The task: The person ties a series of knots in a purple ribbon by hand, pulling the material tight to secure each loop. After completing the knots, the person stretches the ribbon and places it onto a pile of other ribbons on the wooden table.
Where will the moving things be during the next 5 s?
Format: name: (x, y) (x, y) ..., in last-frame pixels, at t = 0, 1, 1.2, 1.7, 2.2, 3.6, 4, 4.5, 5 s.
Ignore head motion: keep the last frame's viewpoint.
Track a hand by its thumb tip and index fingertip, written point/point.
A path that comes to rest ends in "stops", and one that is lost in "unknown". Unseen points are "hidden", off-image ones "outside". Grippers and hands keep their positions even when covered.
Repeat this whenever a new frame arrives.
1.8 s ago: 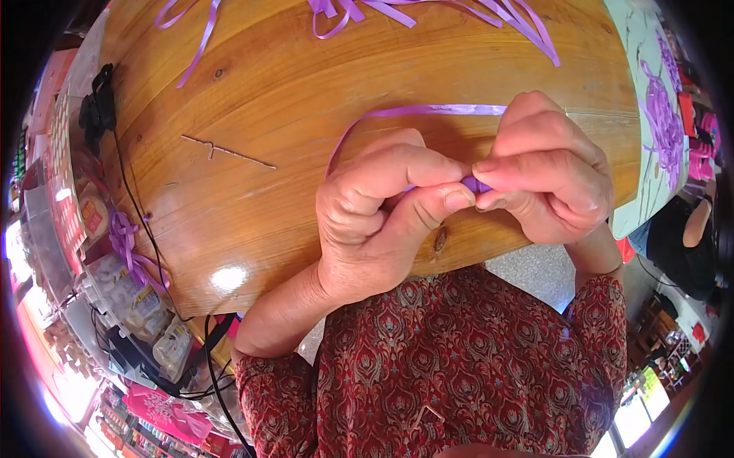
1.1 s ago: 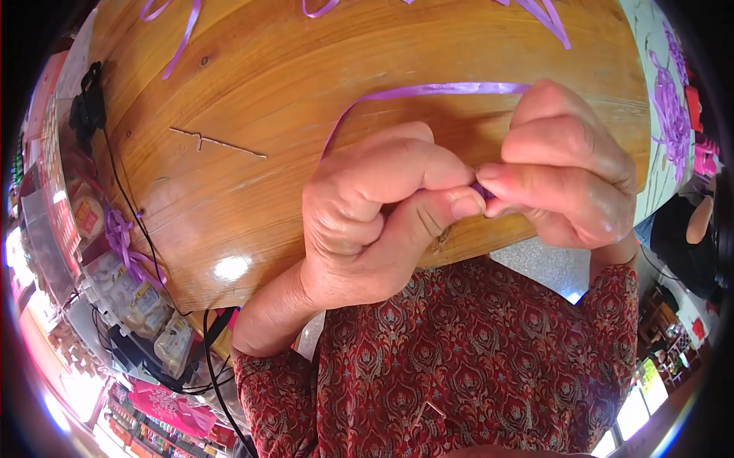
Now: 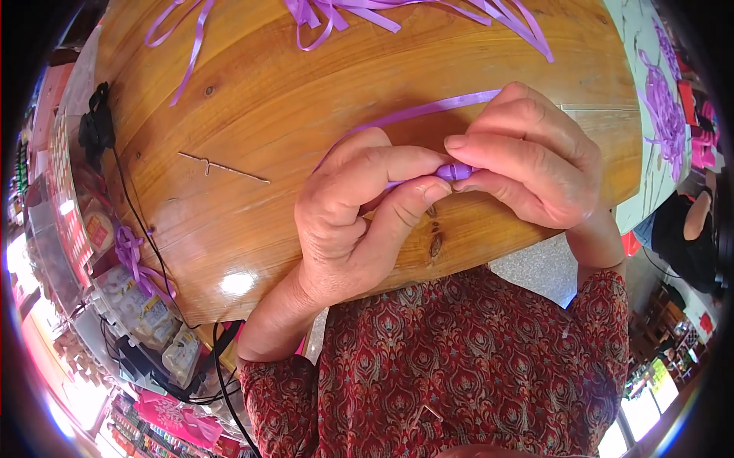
purple ribbon: (454, 172) (452, 176) (448, 171) (460, 200) (442, 158) (456, 189) (451, 182) (461, 198) (459, 160)
left hand: (439, 190)/(439, 165) (441, 189)/(437, 167) (437, 186)/(432, 161) (424, 224)/(440, 187) (427, 170)/(419, 155) (447, 206)/(443, 184) (439, 194)/(439, 177) (444, 210)/(442, 189) (453, 190)/(450, 162)
right hand: (460, 186)/(458, 141) (459, 178)/(467, 148) (459, 176)/(462, 142) (459, 219)/(469, 190) (463, 213)/(445, 129) (467, 206)/(467, 175) (462, 198)/(470, 163) (466, 209)/(474, 175) (476, 168)/(463, 146)

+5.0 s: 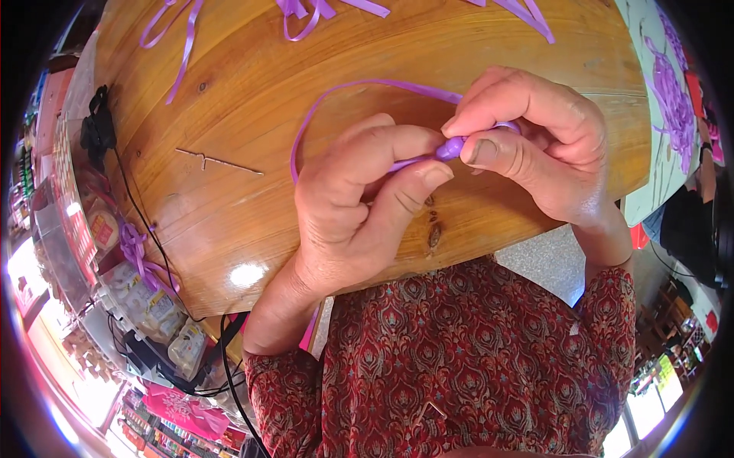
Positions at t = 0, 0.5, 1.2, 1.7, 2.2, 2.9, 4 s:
purple ribbon: (451, 148) (437, 143) (432, 148) (436, 154) (436, 157) (392, 80) (429, 134)
left hand: (446, 180)/(441, 150) (427, 167)/(425, 145) (424, 162)/(416, 141) (427, 161)/(419, 147) (433, 169)/(423, 150) (445, 202)/(427, 189) (400, 138)/(418, 139)
right hand: (469, 156)/(454, 132) (462, 144)/(446, 119) (452, 156)/(442, 115) (451, 171)/(440, 121) (455, 170)/(444, 126) (490, 202)/(458, 164) (446, 148)/(441, 120)

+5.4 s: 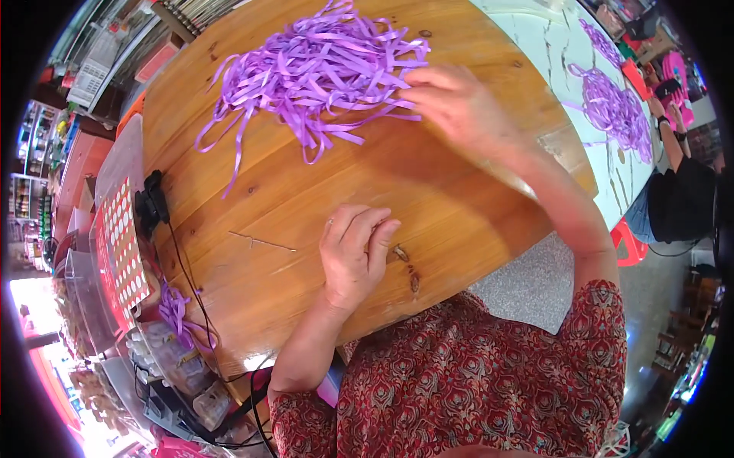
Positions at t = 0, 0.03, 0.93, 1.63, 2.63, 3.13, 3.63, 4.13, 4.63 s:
purple ribbon: hidden hidden (396, 248) (359, 259) (367, 192) (359, 196) (367, 205) (362, 195) (355, 198)
left hand: (389, 223)/(383, 215) (389, 222)/(383, 215) (414, 274)/(391, 200) (291, 215)/(312, 206) (357, 208)/(358, 202) (351, 209)/(351, 201) (351, 205)/(348, 197) (348, 206)/(343, 198) (366, 206)/(361, 193)
right hand: (430, 97)/(418, 83) (413, 100)/(399, 87) (405, 243)/(386, 237) (396, 183)/(393, 169) (384, 185)/(379, 173) (393, 184)/(369, 163) (392, 208)/(380, 203) (385, 200)/(352, 195) (376, 201)/(354, 190)

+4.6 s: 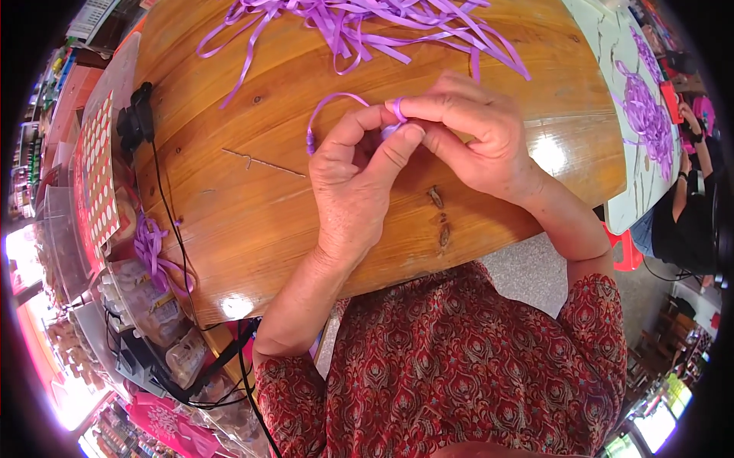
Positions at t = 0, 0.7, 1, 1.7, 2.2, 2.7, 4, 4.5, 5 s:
purple ribbon: (395, 117) (398, 130) (346, 99) (396, 123) (402, 124) (403, 123) (418, 127) (382, 111) (406, 137)
left hand: (407, 130)/(403, 113) (397, 131)/(401, 124) (400, 133)/(401, 132) (394, 126)/(396, 124) (392, 131)/(394, 123) (389, 127)/(397, 118) (409, 139)/(411, 128) (402, 140)/(408, 141) (389, 137)/(389, 140)
right hand: (419, 127)/(399, 106) (421, 140)/(394, 114) (437, 149)/(400, 123) (419, 130)/(414, 114) (425, 121)/(414, 125) (422, 118)/(420, 102) (436, 120)/(428, 116) (423, 165)/(405, 118) (434, 138)/(438, 123)

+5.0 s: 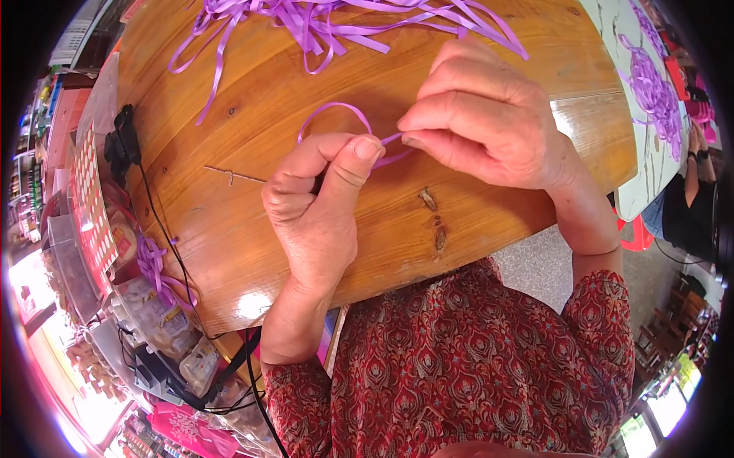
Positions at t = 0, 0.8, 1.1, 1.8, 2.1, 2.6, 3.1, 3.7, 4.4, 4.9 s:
purple ribbon: (385, 142) (389, 141) (377, 163) (331, 189) (327, 190) (428, 104) (396, 129) (397, 140) (424, 122) (427, 114)
left hand: (367, 143)/(367, 146) (368, 143)/(372, 143) (343, 124)/(335, 116) (455, 142)/(442, 102) (459, 130)/(455, 123) (400, 112)/(401, 104) (425, 115)/(424, 103) (435, 123)/(436, 110) (424, 123)/(427, 118) (426, 117)/(426, 114)
right hand: (418, 139)/(419, 123) (419, 153)/(408, 125) (515, 41)/(508, 9) (468, 122)/(468, 110) (501, 107)/(495, 84) (492, 113)/(491, 98) (463, 126)/(435, 104) (451, 127)/(435, 98) (461, 128)/(436, 98) (458, 121)/(431, 85)

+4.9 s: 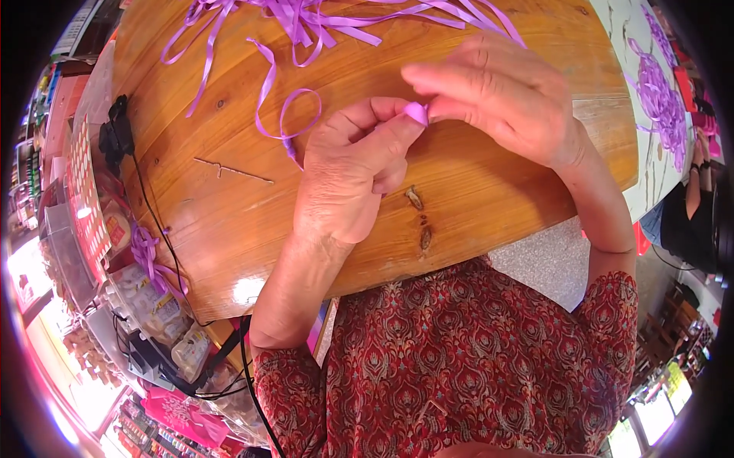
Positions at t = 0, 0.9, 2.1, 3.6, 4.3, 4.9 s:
purple ribbon: (414, 112) (414, 107) (418, 108) (431, 112) (428, 120) (385, 147)
left hand: (413, 116)/(414, 112) (411, 120)/(405, 101) (404, 122)/(418, 102) (427, 133)/(430, 111) (412, 142)/(411, 132) (419, 140)/(420, 137)
right hand: (448, 120)/(418, 83) (432, 102)/(439, 100) (440, 125)/(434, 94) (456, 110)/(460, 102) (463, 111)/(456, 99) (451, 157)/(427, 117)

